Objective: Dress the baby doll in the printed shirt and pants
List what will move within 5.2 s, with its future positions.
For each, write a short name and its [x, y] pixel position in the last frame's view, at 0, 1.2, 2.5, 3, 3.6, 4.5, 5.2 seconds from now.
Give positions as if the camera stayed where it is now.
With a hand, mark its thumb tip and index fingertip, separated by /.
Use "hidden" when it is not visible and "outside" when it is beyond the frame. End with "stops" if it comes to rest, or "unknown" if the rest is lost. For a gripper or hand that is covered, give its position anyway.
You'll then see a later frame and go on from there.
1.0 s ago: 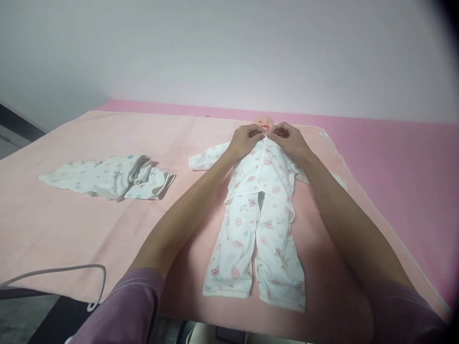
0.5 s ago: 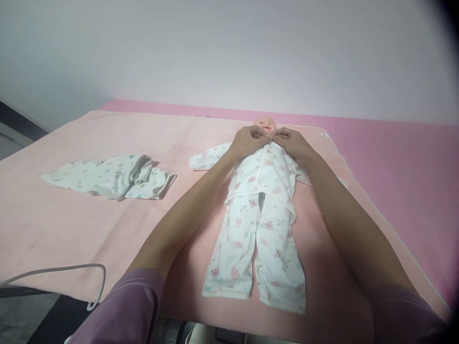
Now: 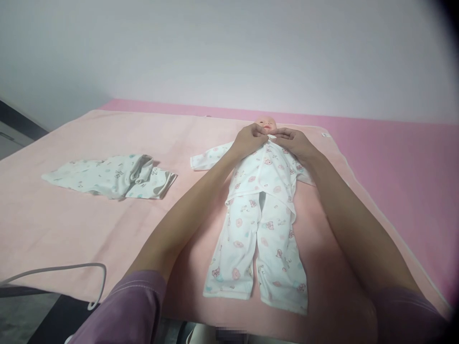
white printed baby pants: [259, 244] [259, 244] [259, 244] [257, 239] [262, 236] [266, 228] [262, 244]
left hand: [266, 140]/[266, 136] [205, 152]/[200, 156] [261, 157]/[256, 162] [245, 208]/[240, 179] [248, 262]/[227, 262] unknown
right hand: [269, 141]/[271, 135] [329, 169]/[328, 172] [267, 156]/[269, 161] [274, 215]/[284, 204] [267, 257]/[291, 264] [295, 252]/[290, 251] [313, 312]/[306, 270]

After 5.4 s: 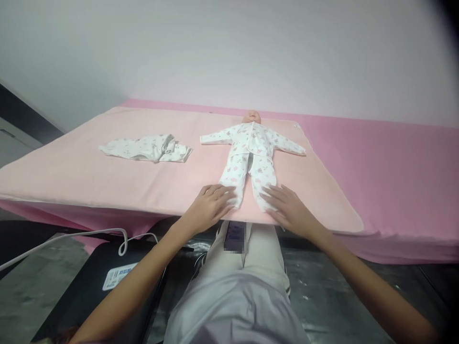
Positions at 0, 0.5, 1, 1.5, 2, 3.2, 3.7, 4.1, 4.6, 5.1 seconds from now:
white printed baby pants: [248, 179] [248, 168] stops
left hand: [233, 206]/[239, 197] [250, 133]/[242, 137] [249, 137]/[248, 140] [250, 136]/[248, 138] unknown
right hand: [268, 210]/[258, 197] [253, 131]/[257, 138] [251, 137]/[254, 140] [255, 136]/[255, 140] [254, 128]/[257, 129] [254, 130]/[255, 131] [254, 125]/[257, 127] stops

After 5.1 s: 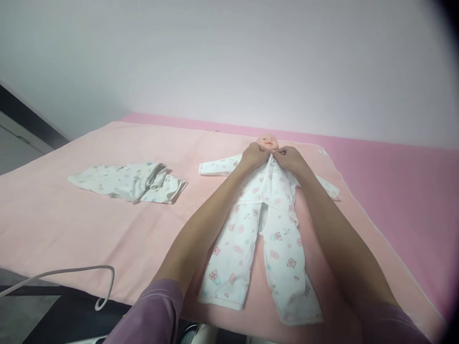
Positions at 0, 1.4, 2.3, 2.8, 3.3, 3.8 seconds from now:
black smartphone: [234, 343] [234, 343] [241, 325] [243, 336] [246, 342] [246, 339]
left hand: [270, 153]/[261, 156] outside [231, 311]/[230, 307] [237, 327]/[229, 322] [233, 324]/[242, 298] [232, 323]/[243, 303]
right hand: [273, 153]/[273, 155] outside [252, 325]/[254, 315] outside/[245, 313] outside/[247, 314] outside/[255, 304]

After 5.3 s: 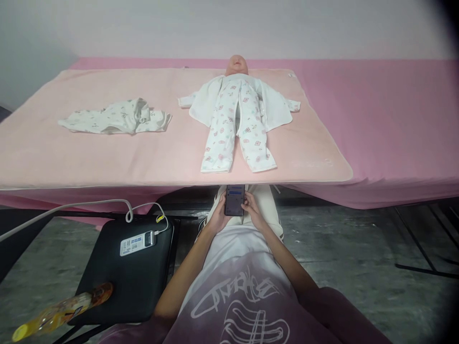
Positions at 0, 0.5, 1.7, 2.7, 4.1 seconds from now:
white printed baby pants: [237, 123] [237, 123] [237, 123] [237, 123] [236, 141]
left hand: [225, 195]/[231, 190] [225, 195]/[231, 190] [230, 204]/[230, 190] [222, 193]/[223, 189] [233, 106]/[224, 99]
right hand: [241, 204]/[241, 191] [241, 202]/[241, 192] [241, 204]/[241, 192] [238, 195]/[237, 190] [240, 98]/[251, 97]

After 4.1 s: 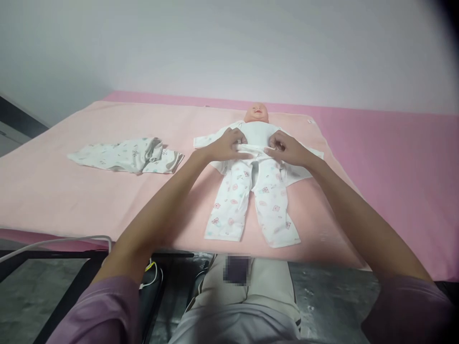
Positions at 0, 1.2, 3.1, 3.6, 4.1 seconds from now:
white printed baby pants: [252, 193] [254, 216] hidden hidden hidden
left hand: [253, 159]/[243, 147] [241, 232]/[238, 198] unknown
right hand: [262, 152]/[274, 149] [267, 226]/[268, 185] unknown

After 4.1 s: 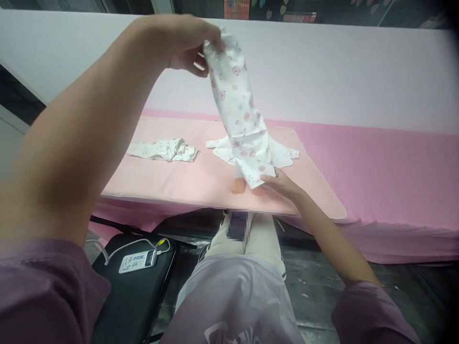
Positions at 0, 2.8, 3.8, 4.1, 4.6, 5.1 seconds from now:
white printed baby pants: [241, 110] [147, 171] stops
left hand: [222, 58]/[223, 58] [169, 106]/[174, 116] [229, 219]/[235, 216] [230, 216]/[235, 214] [231, 217]/[238, 216] [230, 216]/[239, 216]
right hand: [260, 176]/[254, 168] [251, 195]/[247, 200] [242, 222]/[239, 223] [241, 224]/[241, 218] [243, 229]/[244, 216] [242, 228]/[244, 217]

